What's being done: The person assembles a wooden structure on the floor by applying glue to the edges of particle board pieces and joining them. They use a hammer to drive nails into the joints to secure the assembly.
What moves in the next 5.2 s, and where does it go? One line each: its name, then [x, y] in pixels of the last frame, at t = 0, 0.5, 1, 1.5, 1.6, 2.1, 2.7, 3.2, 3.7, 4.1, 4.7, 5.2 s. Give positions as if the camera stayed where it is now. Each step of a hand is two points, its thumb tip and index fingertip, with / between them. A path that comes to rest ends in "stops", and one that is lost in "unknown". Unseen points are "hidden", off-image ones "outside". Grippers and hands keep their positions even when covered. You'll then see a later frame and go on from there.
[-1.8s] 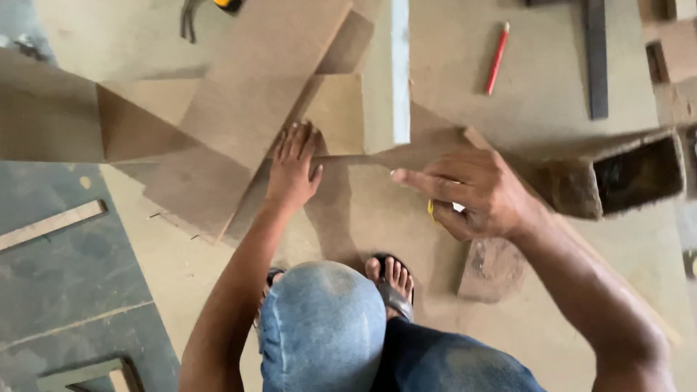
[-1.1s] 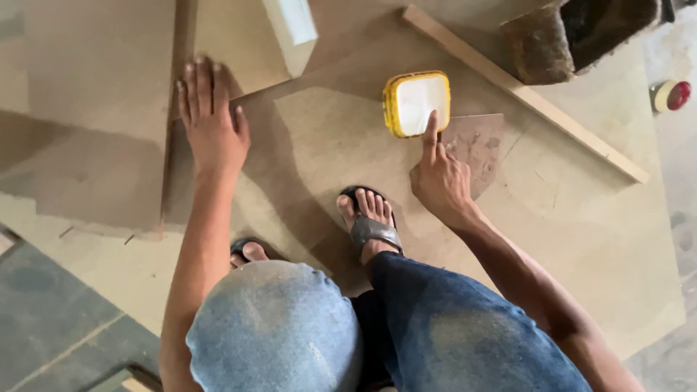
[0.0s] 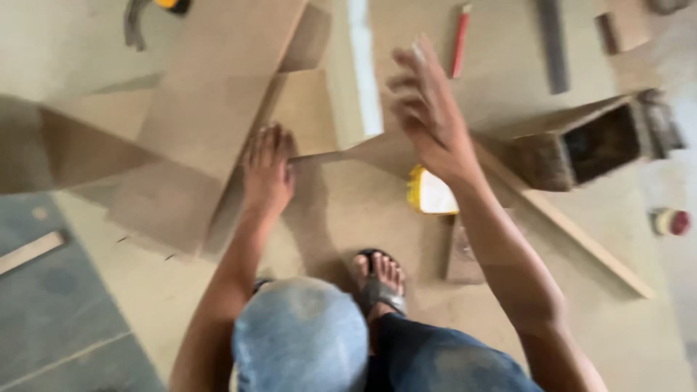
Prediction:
small stained scrap board: [468, 256] [468, 256] [468, 256] [468, 256] [468, 256] [468, 256] [468, 256] [468, 256] [468, 256] [541, 228] [469, 184] [482, 230]
yellow glue tub: [433, 191] [433, 191] [433, 191] [433, 191] [433, 191] [433, 191] [433, 191] [433, 191] [433, 191] [433, 191] [428, 180] [444, 222]
left hand: [291, 165]/[284, 131] [289, 167]/[285, 133] [299, 176]/[286, 130] [302, 176]/[285, 128] [301, 175]/[285, 127] [304, 178]/[288, 130] [306, 177]/[290, 130] [306, 176]/[290, 129] [300, 168]/[278, 126] [317, 197]/[315, 174] [299, 239]/[298, 223] [235, 197]/[248, 183]
right hand: [407, 125]/[421, 56] [409, 76]/[364, 43] [400, 51]/[363, 2] [389, 83]/[369, 23] [402, 129]/[375, 75] [402, 152]/[381, 95] [408, 46]/[368, 5] [394, 49]/[366, 12] [485, 212]/[544, 185] [495, 234]/[564, 220] [433, 190]/[472, 148] [463, 226]/[504, 199]

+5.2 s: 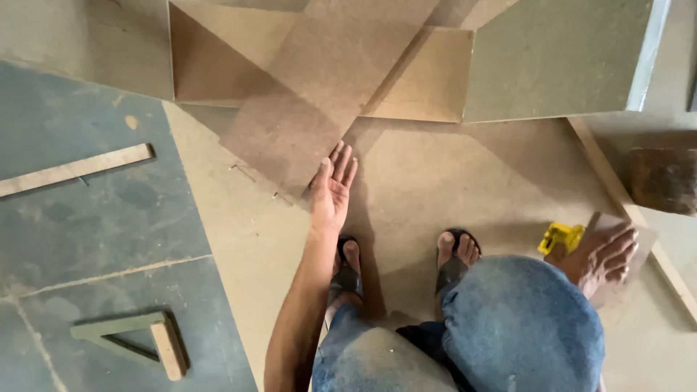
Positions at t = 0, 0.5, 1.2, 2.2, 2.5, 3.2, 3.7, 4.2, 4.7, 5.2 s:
long particle board panel with nails: [327, 76] [334, 69] [274, 102] outside outside outside outside [371, 25] [359, 17] [387, 17]
small stained scrap board: [615, 261] [630, 301] stops
yellow glue tub: [561, 240] [567, 265] stops
left hand: [324, 164]/[336, 150] [315, 155]/[315, 145] [206, 262]/[222, 271] outside outside [102, 22]/[116, 8] [130, 24]/[143, 20] [186, 60]/[199, 47] [160, 74]/[186, 66] [167, 73]/[188, 51]
right hand: [558, 241]/[624, 223] [475, 129]/[523, 105] [477, 115]/[500, 91] outside outside [634, 105]/[675, 85] [613, 108]/[653, 88] [605, 126]/[619, 116] [597, 142]/[609, 125] [596, 136]/[619, 132]

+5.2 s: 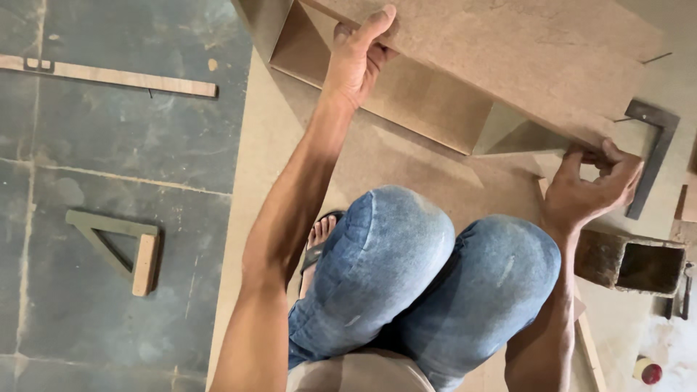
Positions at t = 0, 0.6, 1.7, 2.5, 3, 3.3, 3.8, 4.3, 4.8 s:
long particle board panel with nails: [490, 46] [486, 50] [422, 59] [501, 91] [580, 136] [577, 158] [545, 138] [556, 122] [568, 104]
small stained scrap board: [576, 299] [576, 299] [576, 299] [576, 299] [576, 299] [576, 299] [580, 350] [542, 391] [542, 391]
yellow glue tub: [520, 293] [520, 293] [520, 293] [520, 293] [520, 293] [520, 293] [563, 329] [617, 356] [617, 356]
ball-peen hammer: hidden hidden hidden hidden [650, 334] [650, 334] [650, 334] [692, 301] outside
left hand: [384, 11]/[384, 9] [386, 15]/[390, 15] [490, 131]/[484, 133] [566, 170]/[580, 125] [569, 162]/[568, 141] [564, 172]/[584, 139] [550, 181]/[580, 144] unknown
right hand: [581, 160]/[596, 155] [585, 156]/[598, 155] [556, 164]/[583, 159] [541, 172]/[599, 172] [484, 330]/[472, 321] [544, 328]/[553, 339] [542, 372]/[533, 365] [427, 314]/[419, 314] [453, 326]/[449, 327]

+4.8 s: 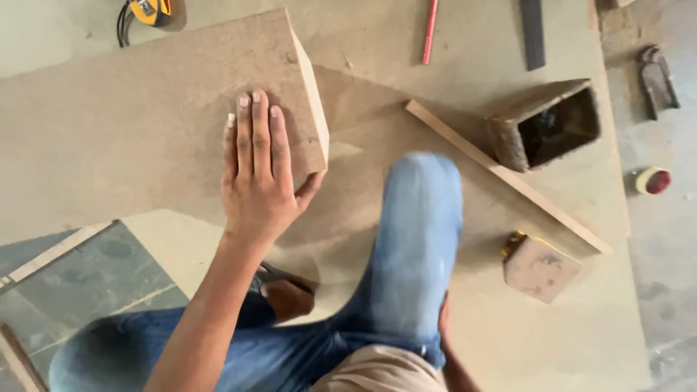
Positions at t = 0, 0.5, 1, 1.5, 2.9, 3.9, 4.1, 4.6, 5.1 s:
long particle board panel with nails: [131, 136] [121, 120] [128, 95] [92, 116] [13, 154] [50, 152] [22, 142] outside [2, 144]
ball-peen hammer: [470, 125] [499, 36] outside [540, 13] [333, 242] [374, 263] [304, 235] [292, 299] [274, 299]
left hand: [320, 165]/[272, 111] [319, 176]/[276, 116] [327, 185]/[286, 127] [317, 177]/[267, 109] [293, 169]/[233, 105] [301, 162]/[231, 99] [303, 156]/[238, 88] [295, 157]/[227, 91] [291, 154]/[219, 85]
right hand: [425, 256]/[425, 257] [486, 73]/[488, 33] outside outside [324, 174]/[315, 144] [384, 255]/[394, 221] [306, 223]/[314, 215] [253, 213]/[253, 202] [249, 210]/[249, 194]

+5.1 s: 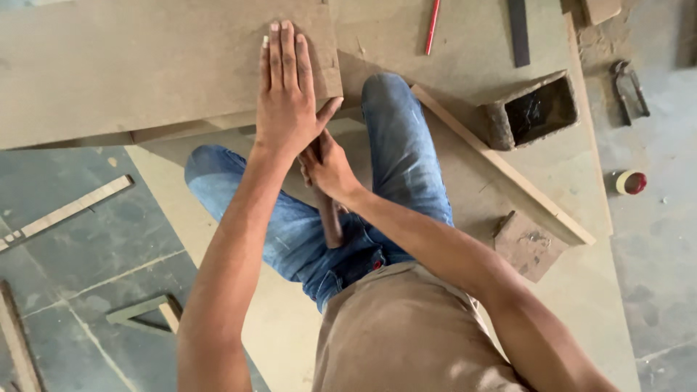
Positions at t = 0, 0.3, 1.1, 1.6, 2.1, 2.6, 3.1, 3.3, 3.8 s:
long particle board panel with nails: [158, 65] [200, 60] [264, 50] [264, 40] [271, 46] [274, 50] [266, 44] [260, 41] [226, 23]
ball-peen hammer: [325, 196] [357, 139] [473, 116] [480, 63] [480, 63] [480, 63] [480, 63] [475, 112] outside
left hand: [340, 100]/[297, 36] [351, 96]/[305, 35] [350, 94]/[311, 37] [356, 97]/[317, 40] [354, 100]/[318, 41] [357, 103]/[319, 45] [354, 100]/[314, 45] stops
right hand: [303, 150]/[302, 139] [362, 159]/[360, 140] [462, 137]/[486, 124] [350, 68]/[353, 64] [342, 70]/[343, 64] [343, 79]/[350, 67] [451, 105]/[465, 88] [466, 155]/[488, 136] [449, 18]/[456, 8]

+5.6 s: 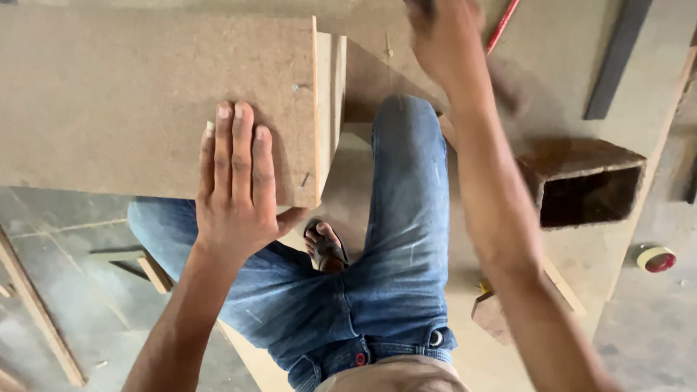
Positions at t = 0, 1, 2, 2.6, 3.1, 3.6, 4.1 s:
long particle board panel with nails: [131, 103] [100, 150] [91, 155] [64, 153] [23, 165] outside outside
ball-peen hammer: [479, 65] [464, 202] [464, 202] [464, 202] [447, 177] outside hidden
left hand: [316, 194]/[256, 125] [289, 180]/[235, 119] [290, 170]/[233, 108] [292, 173]/[228, 106] [299, 180]/[226, 116] [299, 174]/[203, 102] [296, 166]/[196, 93]
right hand: [414, 7]/outside [330, 184]/[342, 127] [332, 213]/[351, 151] [454, 157]/[469, 137] [438, 178]/[439, 175] [433, 236]/[463, 205] [426, 287]/[455, 246]

